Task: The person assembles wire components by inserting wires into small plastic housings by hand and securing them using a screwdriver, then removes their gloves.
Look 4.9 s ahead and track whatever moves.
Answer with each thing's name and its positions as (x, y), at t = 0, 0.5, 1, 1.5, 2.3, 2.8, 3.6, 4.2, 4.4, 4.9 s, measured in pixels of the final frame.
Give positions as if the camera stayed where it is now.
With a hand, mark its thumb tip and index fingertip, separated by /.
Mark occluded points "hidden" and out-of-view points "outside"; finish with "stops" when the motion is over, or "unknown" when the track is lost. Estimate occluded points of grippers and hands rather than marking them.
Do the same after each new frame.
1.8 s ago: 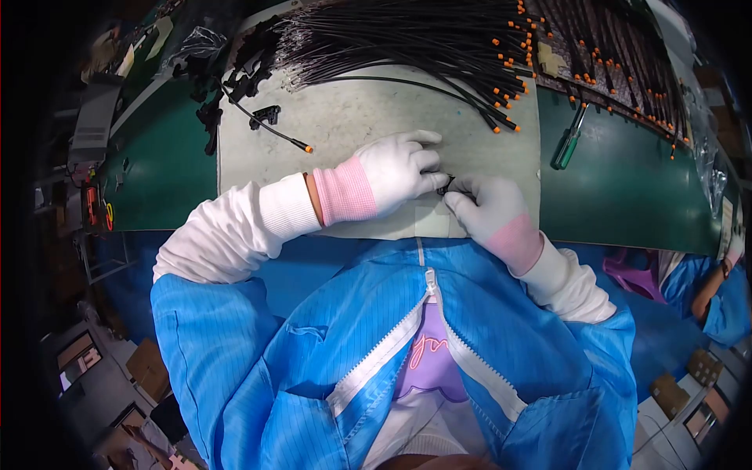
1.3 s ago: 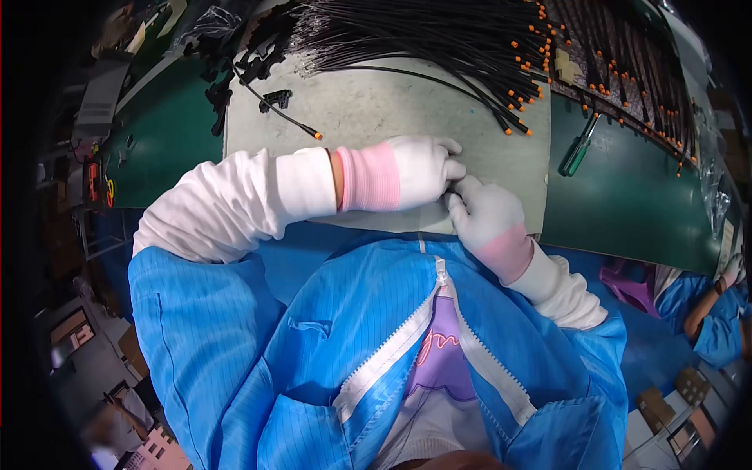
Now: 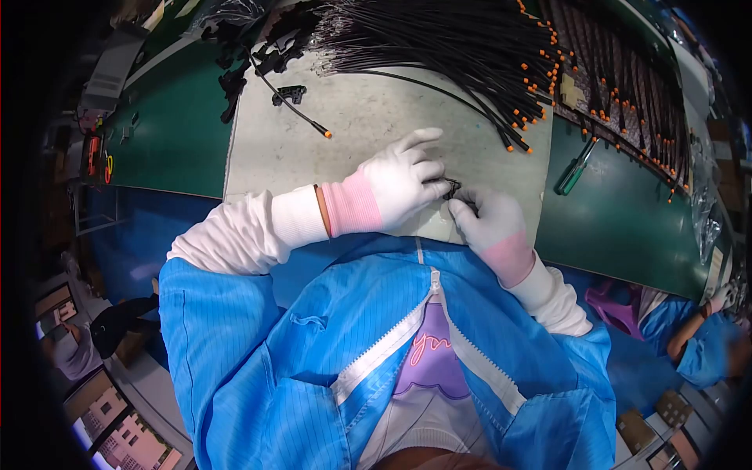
left hand: (427, 194)/(446, 181) (425, 196)/(446, 185) (437, 197)/(439, 181) (421, 194)/(448, 161) (428, 196)/(442, 180) (417, 182)/(429, 159) (432, 187)/(442, 173) (422, 191)/(443, 174) (424, 191)/(439, 175) (434, 183)/(435, 169)
right hand: (455, 203)/(456, 204) (457, 189)/(463, 184) (462, 184)/(471, 177) (462, 192)/(469, 190) (456, 198)/(464, 193) (462, 191)/(468, 187) (460, 187)/(464, 189) (451, 190)/(451, 196) (451, 190)/(452, 197) (453, 184)/(456, 177)

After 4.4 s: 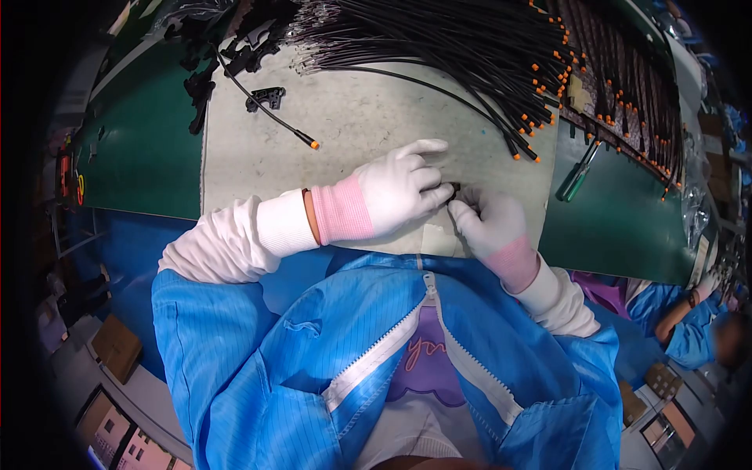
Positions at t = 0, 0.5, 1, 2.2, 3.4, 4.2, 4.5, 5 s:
black plastic housing: (454, 189) (450, 193) (451, 194) (455, 197) (454, 196) (426, 260) (414, 271) (416, 277)
black cable with orange connector: hidden hidden hidden hidden (503, 222) hidden hidden (479, 280)
left hand: (426, 206)/(443, 189) (438, 198)/(440, 183) (438, 201)/(438, 186) (445, 185)/(437, 170) (453, 200)/(445, 179) (419, 254)/(430, 232) (401, 267)/(424, 250) (410, 258)/(429, 252)
right hand: (456, 204)/(456, 209) (459, 200)/(463, 191) (462, 197)/(467, 193) (466, 208)/(468, 201) (476, 215)/(471, 188) (455, 268)/(461, 256) (438, 283)/(445, 270) (447, 275)/(449, 262)

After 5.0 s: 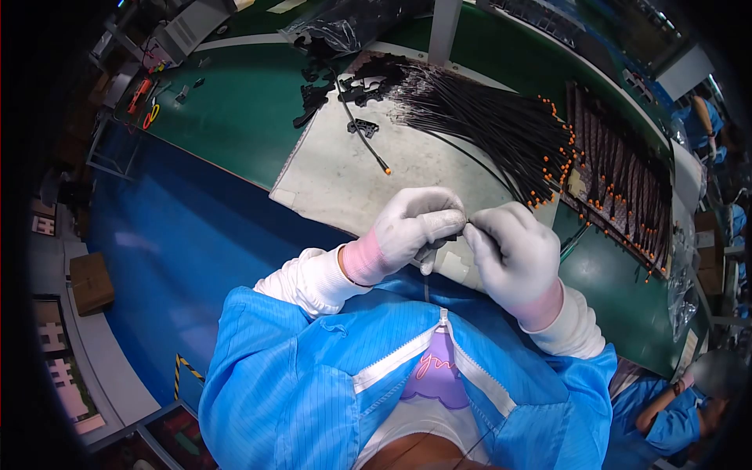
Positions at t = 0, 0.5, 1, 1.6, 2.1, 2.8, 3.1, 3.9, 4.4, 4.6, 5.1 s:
black plastic housing: (454, 230) (461, 226) (457, 235) (461, 218) (460, 227) (460, 226) (464, 226) (469, 229) (462, 227) (461, 235) (462, 241)
black cable with orange connector: (491, 239) (478, 221) (496, 247) (507, 278) (501, 280) (501, 257) (501, 246) (506, 285) (499, 244) (500, 248) (499, 262)
left hand: (456, 209)/(463, 222) (462, 206)/(470, 221) (460, 221)/(464, 223) (454, 216)/(466, 189) (451, 225)/(463, 193) (476, 236)/(474, 234) (478, 235)/(475, 235) (473, 223)/(476, 232) (465, 229)/(470, 228) (465, 239)/(473, 236) (464, 246)/(472, 243)
right hand: (472, 232)/(476, 222) (484, 227)/(486, 221) (476, 237)/(482, 230) (489, 227)/(483, 221) (487, 240)/(475, 229) (488, 240)/(481, 237) (488, 243)/(486, 235) (488, 236)/(484, 232) (477, 243)/(477, 234) (479, 251)/(478, 242) (477, 259)/(483, 245)

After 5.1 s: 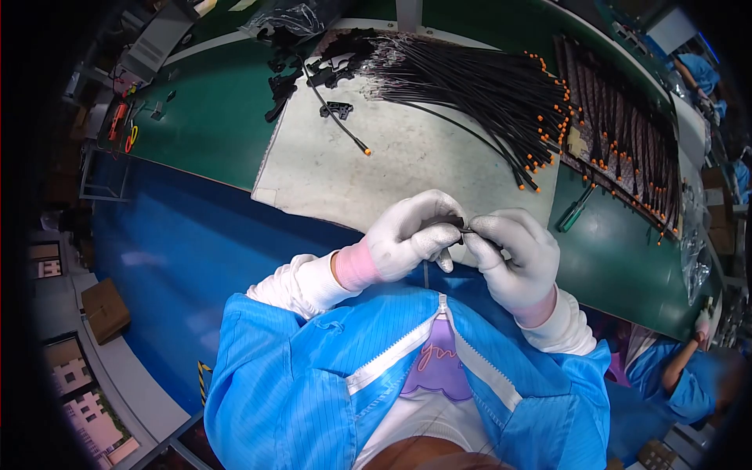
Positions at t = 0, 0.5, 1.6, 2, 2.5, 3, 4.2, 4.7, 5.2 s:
black plastic housing: (449, 223) (446, 235) (431, 238) (445, 230) (444, 232) (436, 218) (440, 217) (441, 219) (442, 198)
black cable with orange connector: (493, 244) hidden hidden (491, 233) (486, 235) (462, 219) (456, 224) (459, 217) (472, 214)
left hand: (451, 230)/(462, 223) (452, 241)/(459, 233) (444, 243)/(447, 249) (440, 215)/(449, 233) (437, 215)/(450, 227) (427, 220)/(434, 205) (430, 227)/(429, 217) (431, 224)/(438, 204) (443, 211)/(444, 205)
right hand: (467, 243)/(473, 227) (474, 257)/(470, 237) (460, 259)/(461, 240) (464, 231)/(466, 222) (461, 231)/(463, 224) (453, 218)/(459, 219) (450, 221)/(454, 218) (451, 216)/(454, 214) (459, 214)/(461, 203)

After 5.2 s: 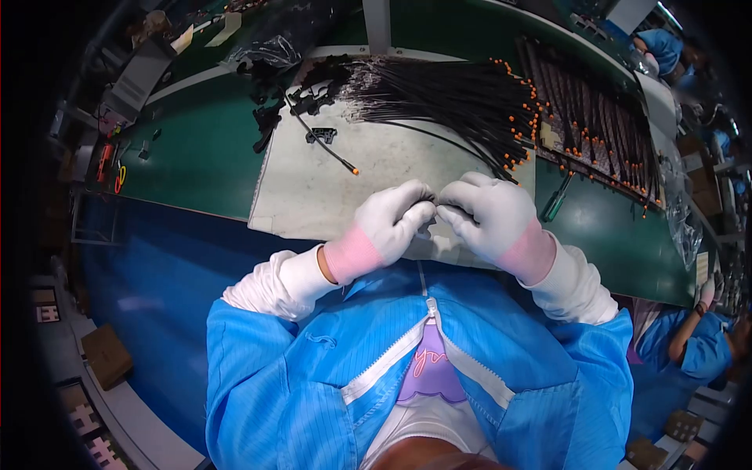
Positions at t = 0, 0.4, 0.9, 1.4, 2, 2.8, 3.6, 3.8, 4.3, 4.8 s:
black plastic housing: (431, 202) (440, 204) (454, 206) (493, 175) (704, 170) hidden (506, 186) (448, 196) (447, 201) (445, 203)
black cable with orange connector: (461, 211) (497, 259) (500, 255) (535, 240) (684, 231) hidden (581, 222) (558, 220) (511, 217) (505, 214)
green-handled screwdriver: (556, 199) (556, 199) (556, 199) (556, 199) (556, 199) (556, 199) (556, 199) (556, 199) (554, 204) (584, 185)
left hand: (434, 213)/(434, 209) (426, 214)/(437, 212) (446, 159)/(459, 153) (474, 122)/(474, 94) (369, 156)/(363, 133) (356, 171)/(341, 150) (471, 200)/(467, 158) (438, 213)/(440, 187) (435, 229)/(435, 205) (433, 244)/(433, 206)
right hand: (448, 213)/(449, 204) (443, 221)/(439, 226) (477, 201)/(457, 187) (533, 182)/(518, 168) (708, 180)/(708, 173) (634, 132)/(635, 132) (530, 180)/(515, 177) (461, 195)/(451, 194) (564, 212)/(551, 190) (600, 189)/(585, 173)

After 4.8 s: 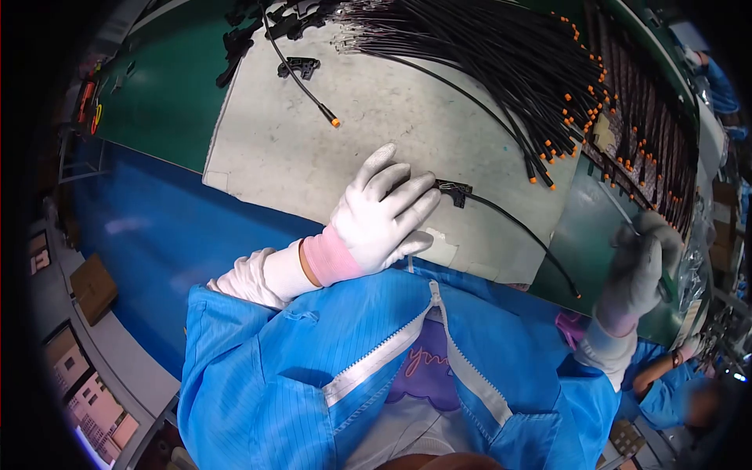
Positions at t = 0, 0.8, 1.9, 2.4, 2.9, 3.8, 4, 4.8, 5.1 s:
black cable with orange connector: (529, 231) (495, 202) hidden hidden hidden hidden hidden hidden hidden
green-handled screwdriver: (640, 241) (505, 158) (506, 191) (502, 193) (501, 182) (504, 185) (503, 185) (501, 186) (498, 188)
right hand: (657, 260)/(646, 224) (537, 139)/(497, 141) (467, 184)/(467, 186) (456, 183)/(460, 185) (452, 179)/(457, 180) (456, 178)/(457, 180) (452, 179)/(457, 182) stops

